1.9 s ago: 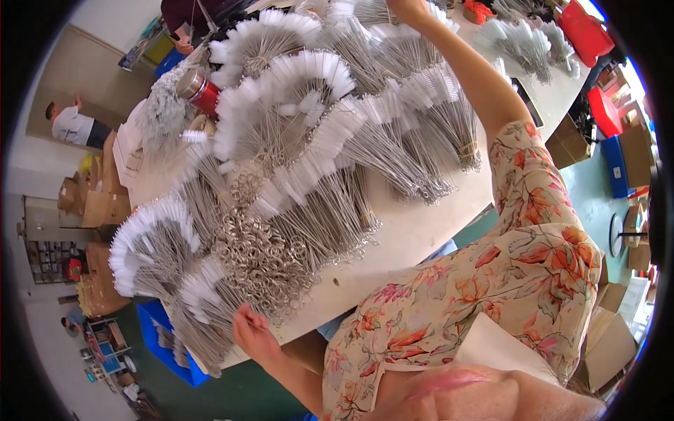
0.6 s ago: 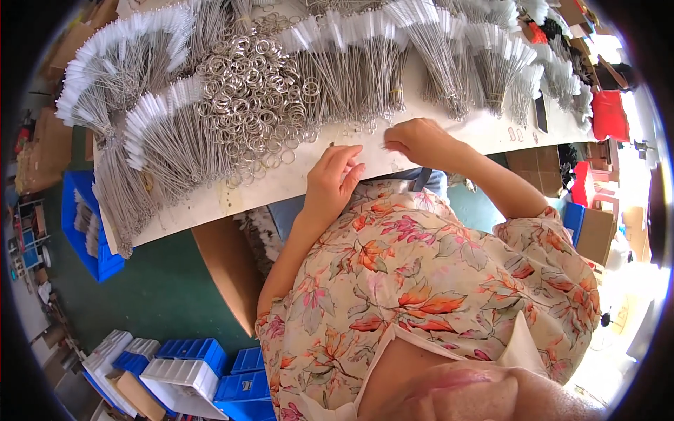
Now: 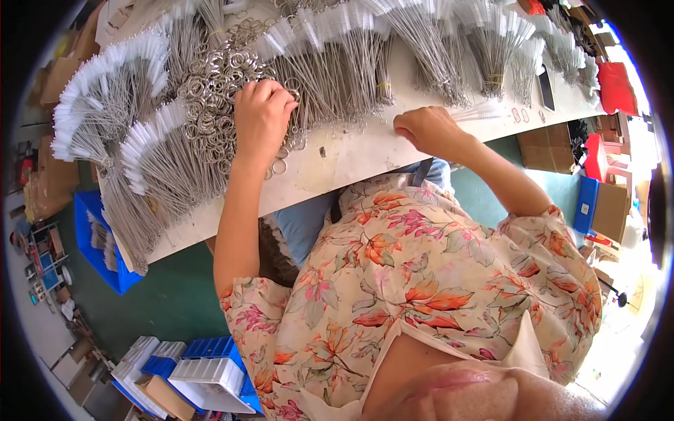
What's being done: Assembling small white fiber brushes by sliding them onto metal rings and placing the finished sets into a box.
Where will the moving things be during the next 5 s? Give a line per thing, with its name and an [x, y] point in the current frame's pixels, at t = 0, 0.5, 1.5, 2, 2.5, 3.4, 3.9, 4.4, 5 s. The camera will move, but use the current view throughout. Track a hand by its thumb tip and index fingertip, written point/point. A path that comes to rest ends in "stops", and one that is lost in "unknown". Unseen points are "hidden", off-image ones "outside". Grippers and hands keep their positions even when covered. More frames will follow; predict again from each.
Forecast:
bunch of white wire brushes: [465, 113] [417, 120] [400, 117] [392, 112] [379, 122] [265, 158] [260, 176] [384, 134] [384, 137]
metal ring: hidden hidden [289, 115] [283, 150] [270, 164] [258, 160] [245, 173] [316, 182] [317, 180]
left hand: [292, 103]/[289, 96] [241, 106]/[236, 104] [274, 115]/[286, 105] [282, 150]/[277, 130] [274, 174]/[263, 143] [263, 166]/[255, 137] [241, 172]/[246, 146] [130, 203]/[128, 203] [132, 204]/[129, 210]
right hand: [400, 128]/[401, 126] [325, 128]/[322, 124] [315, 139]/[310, 133] [311, 179]/[306, 168] [297, 181]/[292, 175] [278, 153]/[277, 154] [274, 174]/[268, 178] [346, 170]/[333, 168] [327, 49]/[335, 43]

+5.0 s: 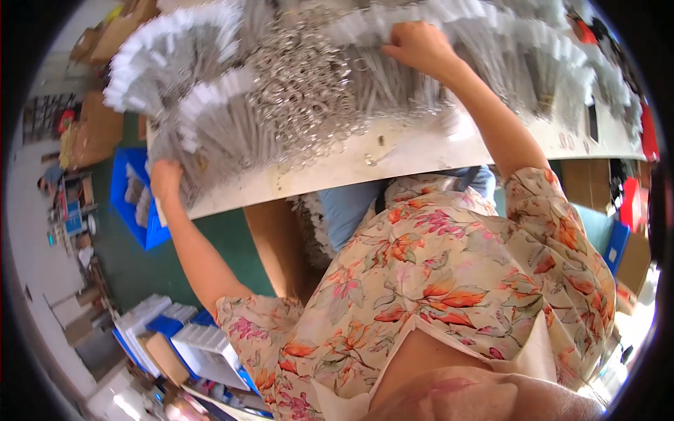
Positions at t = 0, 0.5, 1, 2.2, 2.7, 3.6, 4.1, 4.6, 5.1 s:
bunch of white wire brushes: [434, 134] [434, 134] [434, 134] [434, 134] [434, 134] [434, 134] [436, 131] [438, 128] [374, 146]
metal ring: [371, 160] [371, 160] [371, 160] [371, 160] [371, 160] hidden hidden [365, 145] [377, 140]
bunch of white wire brushes: hidden hidden hidden [597, 89] [570, 80] [427, 69] [416, 152] [466, 136] [388, 153]
left hand: [177, 160]/[173, 166] [174, 187]/[177, 183] [197, 151]/[195, 156] [194, 122]/[198, 115] [231, 98]/[245, 91] [417, 113]/[401, 70] [413, 157]/[401, 132] [361, 153]/[356, 153] [362, 145]/[374, 129]
right hand: [391, 45]/[398, 41] [440, 1]/[432, 1] [527, 47]/[520, 45] [592, 90]/[590, 91] [606, 52]/[605, 54] [438, 68]/[425, 76] [427, 148]/[424, 153] [401, 156]/[398, 152] [394, 151]/[389, 156]

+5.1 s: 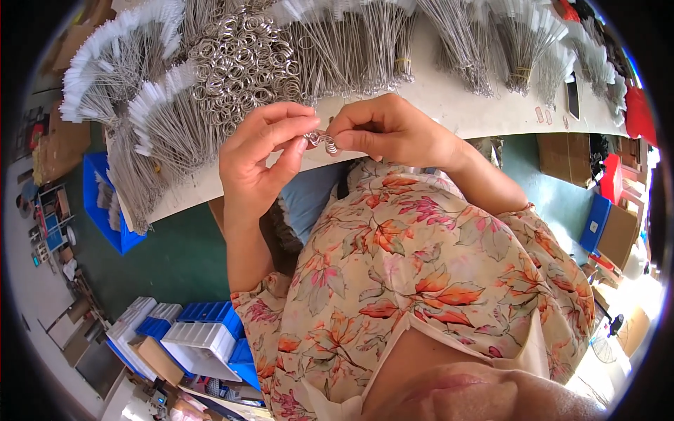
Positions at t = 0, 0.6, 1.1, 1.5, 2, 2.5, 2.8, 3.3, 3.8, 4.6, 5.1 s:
bunch of white wire brushes: [318, 137] [343, 144] [304, 134] [310, 132] [323, 153] [198, 241] [251, 249] [249, 178] hidden hidden hidden
metal ring: [311, 138] [307, 132] [298, 115] [290, 114] [292, 124] [205, 191] hidden hidden hidden hidden hidden
bunch of white wire brushes: [333, 145] [334, 124] [304, 131] [309, 117] [338, 161] [212, 240] [251, 252] [250, 180] hidden hidden hidden
left hand: [301, 139]/[313, 119] [300, 140]/[291, 104] [287, 120]/[285, 85] [274, 102]/[283, 86] [275, 117]/[281, 104] [168, 222]/[184, 211] [278, 209]/[278, 210] [260, 183]/[257, 181] [73, 98]/[71, 95] [101, 21]/[107, 18] [135, 24]/[134, 23]
right hand: [339, 143]/[335, 149] [341, 124]/[329, 127] [319, 125]/[312, 119] [323, 115]/[319, 115] [314, 121]/[308, 116] [281, 143]/[274, 131] [312, 157]/[309, 151] [330, 147]/[326, 143] [329, 131]/[323, 121] outside unknown

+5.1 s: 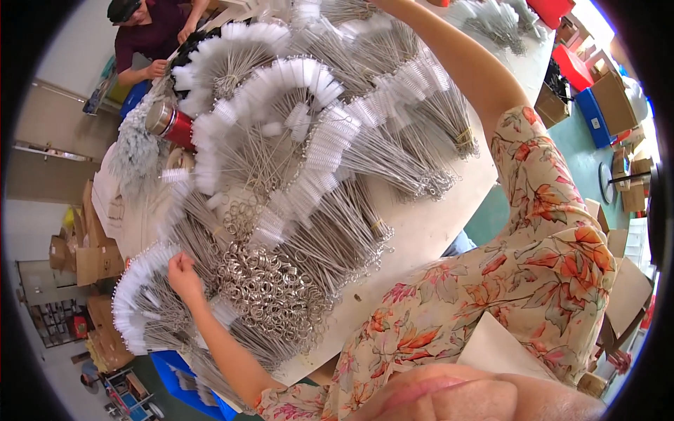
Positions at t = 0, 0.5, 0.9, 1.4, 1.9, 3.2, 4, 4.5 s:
bunch of white wire brushes: hidden [353, 20] [294, 55] [287, 43] [288, 52] [323, 366] [375, 288] [423, 183]
left hand: [184, 260]/[182, 257] [217, 337]/[211, 326] [250, 362]/[248, 350] [282, 368]/[289, 358] [296, 355]/[304, 346] [302, 313]/[297, 315] [371, 301]/[363, 295] [303, 282]/[298, 277]
right hand: outside [365, 25]/[369, 21] [313, 53]/[312, 48] [310, 54]/[313, 46] [303, 55]/[307, 47] [310, 277]/[300, 270] [380, 284]/[383, 280] [387, 250]/[387, 243]

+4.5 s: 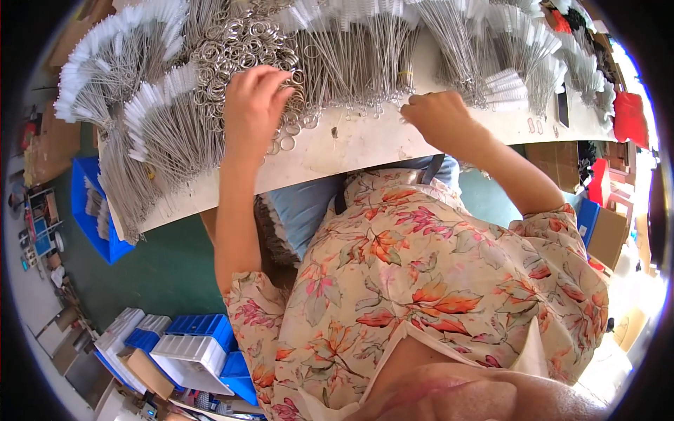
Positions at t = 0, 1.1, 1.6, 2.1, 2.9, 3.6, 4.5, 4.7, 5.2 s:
bunch of white wire brushes: [482, 95] [410, 113] [410, 103] [283, 127] [409, 124] stops
metal ring: hidden [298, 135] [285, 144] [274, 125] [343, 155] stops
bunch of white wire brushes: hidden hidden hidden hidden hidden hidden [472, 7] [551, 44] [544, 48]
left hand: [292, 91]/[293, 79] [295, 129]/[292, 118] [284, 158]/[273, 124] [272, 145]/[261, 111] [133, 185]/[127, 188] [116, 149]/[119, 157] [132, 161]/[133, 164] [112, 147]/[111, 143] [150, 103]/[163, 97]
right hand: [405, 125]/[408, 120] [326, 154]/[319, 147] [313, 173]/[309, 166] [286, 126]/[278, 133] [350, 115]/[351, 107] outside [478, 19]/[480, 20] [576, 40]/[568, 41] [550, 61]/[553, 63]

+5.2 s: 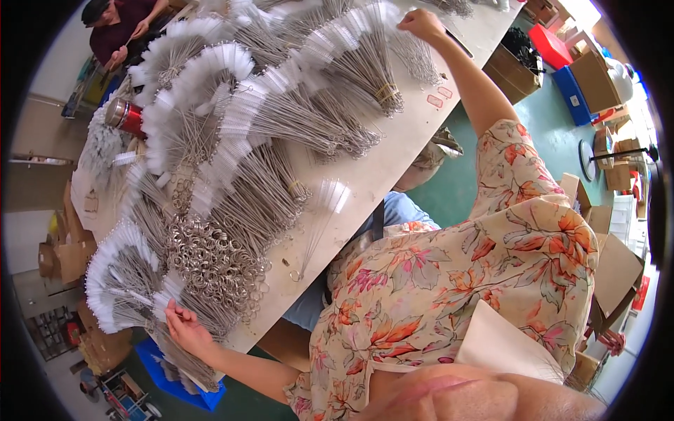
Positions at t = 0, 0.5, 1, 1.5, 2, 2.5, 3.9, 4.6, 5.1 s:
bunch of white wire brushes: [323, 216] [323, 216] [323, 216] [323, 216] [323, 209] [273, 275] [244, 279] [249, 307] [306, 345]
metal ring: [296, 276] [296, 276] [296, 276] [296, 276] [296, 261] [263, 285] [232, 289] [207, 324] hidden
bunch of white wire brushes: [388, 19] [216, 197] [287, 259] [270, 273] [403, 124] [316, 231] [239, 283] [244, 320] [307, 349]
left hand: [165, 309]/[170, 298] [245, 226]/[240, 215] [269, 249]/[260, 245] [277, 284]/[254, 269] [300, 266]/[292, 267] [259, 288]/[252, 279] [225, 291]/[224, 282] [196, 333]/[198, 322] [303, 314]/[302, 313]
right hand: [401, 25]/[406, 23] [232, 219]/[218, 219] [238, 203]/[235, 218] [274, 272]/[282, 277] [370, 166]/[371, 167] [284, 279]/[280, 277] [243, 282]/[240, 279] [236, 311]/[228, 303] [293, 275]/[294, 271]

